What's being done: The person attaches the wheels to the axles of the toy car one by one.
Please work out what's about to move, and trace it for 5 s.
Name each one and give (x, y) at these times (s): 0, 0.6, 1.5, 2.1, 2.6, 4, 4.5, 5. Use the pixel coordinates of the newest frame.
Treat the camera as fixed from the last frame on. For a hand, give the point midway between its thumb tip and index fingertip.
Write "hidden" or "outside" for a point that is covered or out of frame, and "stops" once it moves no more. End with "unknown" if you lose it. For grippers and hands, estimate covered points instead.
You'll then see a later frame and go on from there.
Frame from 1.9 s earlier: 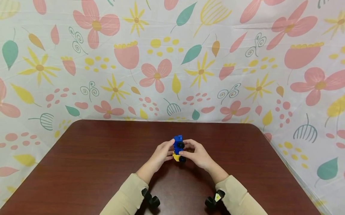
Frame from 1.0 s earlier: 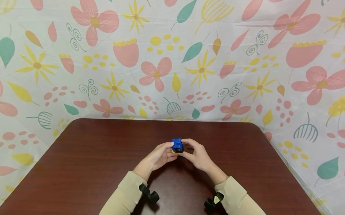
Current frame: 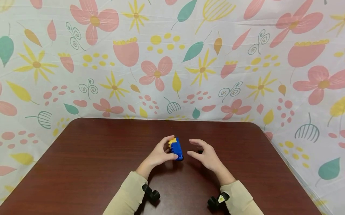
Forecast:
right hand: (194, 146) (200, 145) (205, 147) (205, 148) (205, 149) (206, 148) (207, 145) (205, 143)

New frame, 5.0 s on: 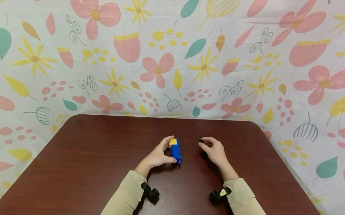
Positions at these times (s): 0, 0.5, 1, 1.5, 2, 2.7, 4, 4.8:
black toy wheel: (201, 142) (197, 138) (194, 135) (192, 137) (190, 138) (187, 137) (184, 139) (185, 140)
right hand: (205, 141) (201, 138) (198, 134) (196, 136) (194, 136) (194, 138) stops

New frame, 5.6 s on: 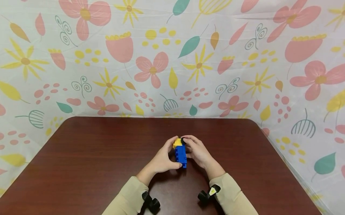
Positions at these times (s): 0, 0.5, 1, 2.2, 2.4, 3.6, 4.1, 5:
right hand: (188, 138) (187, 138) (187, 138) (188, 136) (190, 136) (200, 135) (201, 142) (205, 152)

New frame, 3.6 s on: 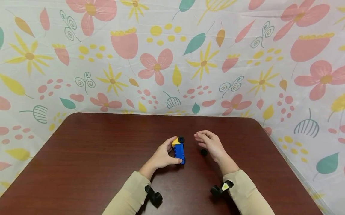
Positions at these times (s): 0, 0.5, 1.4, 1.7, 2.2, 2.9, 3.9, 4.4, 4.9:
black toy wheel: (181, 140) (181, 141) (181, 140) (181, 140) (181, 140) (181, 140) (181, 140) (181, 139) (177, 134)
black toy wheel: (204, 153) (204, 153) (204, 153) (204, 152) (204, 152) (200, 148) (192, 141) (194, 139) (190, 141)
right hand: (203, 133) (204, 140) (208, 150) (208, 151) (208, 152) (204, 148) (196, 141) (197, 138) (194, 141)

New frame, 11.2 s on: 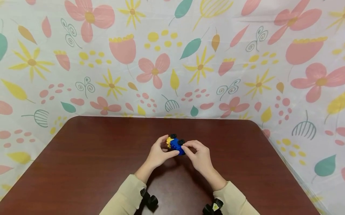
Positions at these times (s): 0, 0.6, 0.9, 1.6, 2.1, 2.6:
blue and yellow toy truck: (176, 145) (178, 142) (177, 138) stops
black toy wheel: (181, 142) (183, 137) (185, 133) hidden hidden hidden
left hand: (178, 142) (177, 140) (175, 139) (175, 140) (173, 138) (172, 138)
right hand: (188, 147) (190, 143) (192, 138) (194, 135) (192, 136) (192, 137)

